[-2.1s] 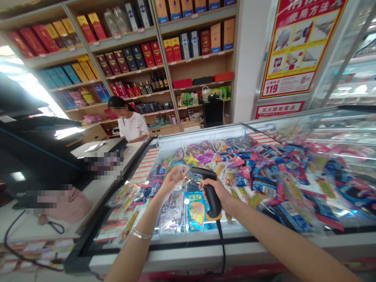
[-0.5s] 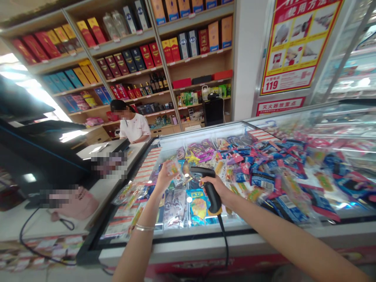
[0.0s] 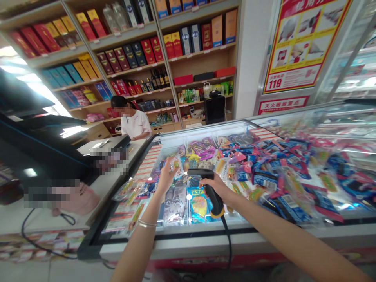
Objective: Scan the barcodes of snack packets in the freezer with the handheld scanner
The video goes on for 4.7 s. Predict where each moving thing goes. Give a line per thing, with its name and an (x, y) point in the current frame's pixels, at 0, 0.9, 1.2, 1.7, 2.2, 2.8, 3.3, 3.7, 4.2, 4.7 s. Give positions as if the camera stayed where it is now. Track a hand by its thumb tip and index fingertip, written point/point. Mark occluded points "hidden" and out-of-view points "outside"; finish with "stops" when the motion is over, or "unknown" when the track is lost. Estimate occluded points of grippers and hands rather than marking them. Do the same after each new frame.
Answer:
black and yellow barcode scanner: (211, 191) (210, 193) (211, 193) (220, 194) (339, 201) (353, 206) (342, 201) (317, 199) (204, 196) (194, 199)
clear packet with yellow snack: (175, 164) (176, 165) (176, 165) (184, 159) (246, 149) (248, 160) hidden hidden hidden hidden
left hand: (179, 168)/(175, 158) (181, 169)/(175, 155) (181, 169)/(175, 155) (195, 164)/(185, 151) (254, 154)/(239, 135) (263, 166)/(260, 154) (262, 166)/(259, 155) (223, 160)/(221, 151) (161, 173)/(161, 170) (165, 183)/(161, 179)
right hand: (201, 181)/(203, 178) (200, 191)/(203, 180) (200, 191)/(203, 180) (209, 185)/(210, 177) (322, 183)/(318, 186) (341, 188)/(335, 190) (330, 186)/(326, 190) (302, 183)/(297, 187) (194, 187)/(194, 188) (185, 191)/(186, 192)

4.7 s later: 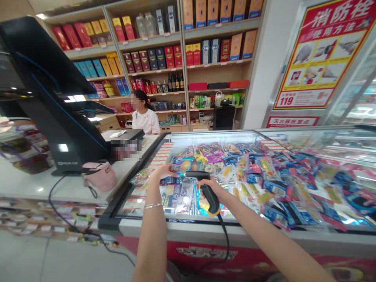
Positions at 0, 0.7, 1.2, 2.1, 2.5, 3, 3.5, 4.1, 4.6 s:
blue and pink snack packet: (171, 179) (170, 179) (177, 168) (178, 167) (176, 166) (178, 167) (177, 171) (178, 172) (180, 169)
left hand: (177, 176)/(173, 172) (177, 172)/(173, 174) (179, 161)/(175, 165) (178, 159)/(173, 163) (180, 159)/(178, 159) (182, 160)/(179, 162) (181, 164)/(180, 167) (183, 165)/(182, 168) (184, 162)/(183, 163)
right hand: (199, 183)/(199, 184) (199, 184)/(198, 184) (200, 183)/(200, 184) (201, 182)/(201, 182) (201, 182)/(201, 182) (200, 181)/(202, 176) stops

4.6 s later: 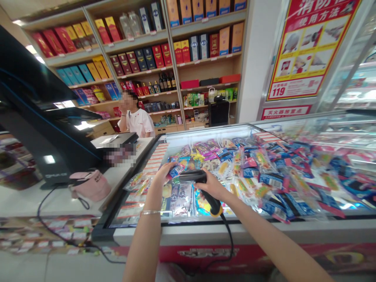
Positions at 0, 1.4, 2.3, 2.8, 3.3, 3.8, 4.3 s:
black and yellow barcode scanner: (204, 190) (208, 186) (306, 189) (348, 204) (344, 203) (272, 186) (203, 189)
blue and pink snack packet: (175, 170) (178, 170) (229, 154) (250, 163) (251, 163) hidden hidden
left hand: (179, 162)/(178, 164) (179, 176)/(184, 167) (229, 161)/(228, 145) (255, 163)/(249, 153) (254, 163)/(250, 152) (193, 161)/(190, 153) (161, 186)/(151, 178)
right hand: (194, 185)/(198, 176) (199, 180)/(203, 172) (290, 175)/(289, 173) (333, 186)/(326, 189) (332, 188)/(327, 191) (259, 174)/(256, 175) (193, 182)/(194, 184)

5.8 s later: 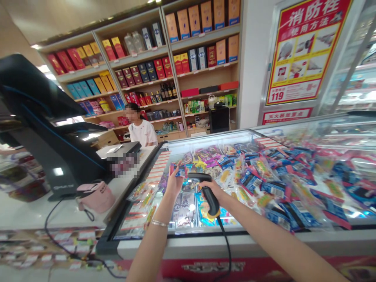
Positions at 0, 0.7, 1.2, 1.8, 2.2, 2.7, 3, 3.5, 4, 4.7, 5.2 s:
black and yellow barcode scanner: (207, 193) (209, 192) (213, 186) (322, 186) (329, 195) (342, 184) (239, 183) (201, 196) (203, 190) stops
blue and pink snack packet: (179, 171) (180, 172) (208, 166) (249, 159) (256, 169) hidden hidden hidden hidden hidden hidden
right hand: (200, 185)/(200, 188) (201, 185)/(201, 187) (207, 177)/(206, 178) (307, 173)/(307, 177) (315, 180)/(310, 183) (321, 171)/(316, 169) (228, 172)/(227, 173) (192, 188)/(193, 191) (195, 181)/(196, 184) stops

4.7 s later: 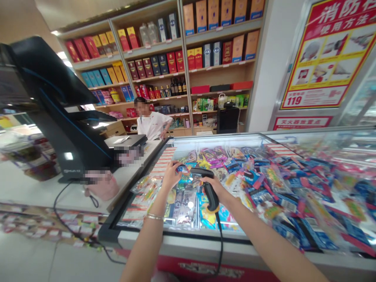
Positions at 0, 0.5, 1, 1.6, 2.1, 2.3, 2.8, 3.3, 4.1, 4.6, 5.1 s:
black and yellow barcode scanner: (209, 188) (208, 191) (208, 191) (290, 179) (340, 213) (340, 211) (272, 193) (201, 202) (201, 200) (201, 194) (201, 194)
blue and pink snack packet: (182, 169) (182, 170) (181, 171) (226, 151) (260, 172) (262, 172) hidden hidden hidden hidden hidden
left hand: (179, 173)/(183, 165) (179, 173)/(184, 165) (179, 173)/(183, 165) (224, 159)/(224, 149) (268, 178)/(264, 164) (268, 178)/(263, 164) (193, 163)/(191, 157) (147, 180)/(139, 179) (181, 167)/(178, 168) (179, 166)/(176, 165) (182, 167)/(176, 165)
right hand: (202, 180)/(202, 182) (201, 181)/(201, 183) (201, 181)/(201, 182) (280, 166)/(278, 172) (331, 194)/(329, 200) (329, 194)/(327, 198) (261, 179)/(259, 181) (192, 190)/(193, 193) (194, 188)/(194, 192) (197, 185)/(199, 180) (194, 186)/(199, 179)

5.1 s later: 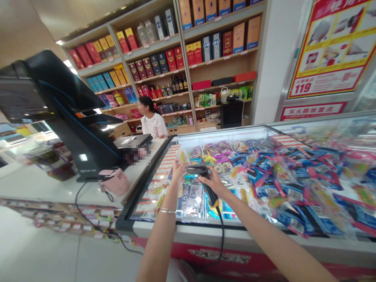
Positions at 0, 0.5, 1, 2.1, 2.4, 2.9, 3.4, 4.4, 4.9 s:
black and yellow barcode scanner: (206, 185) (206, 186) (206, 186) (365, 181) (363, 186) (367, 185) (267, 175) (205, 189) (207, 184)
clear packet with yellow snack: (182, 157) (182, 159) (182, 158) (236, 151) (233, 157) hidden hidden hidden hidden
clear packet with yellow snack: hidden hidden hidden hidden hidden hidden hidden (174, 167) (181, 170)
left hand: (187, 161)/(181, 160) (187, 162)/(184, 157) (187, 161)/(183, 156) (243, 154)/(235, 144) (240, 161)/(239, 157) (237, 154)/(236, 147) (179, 166)/(179, 160) (176, 169)/(174, 168) (184, 169)/(184, 166)
right hand: (199, 178)/(204, 171) (199, 181)/(202, 173) (199, 181)/(203, 172) (365, 169)/(347, 168) (365, 174)/(347, 172) (371, 175)/(350, 170) (265, 164)/(255, 166) (201, 179)/(198, 184) (205, 174)/(202, 178)

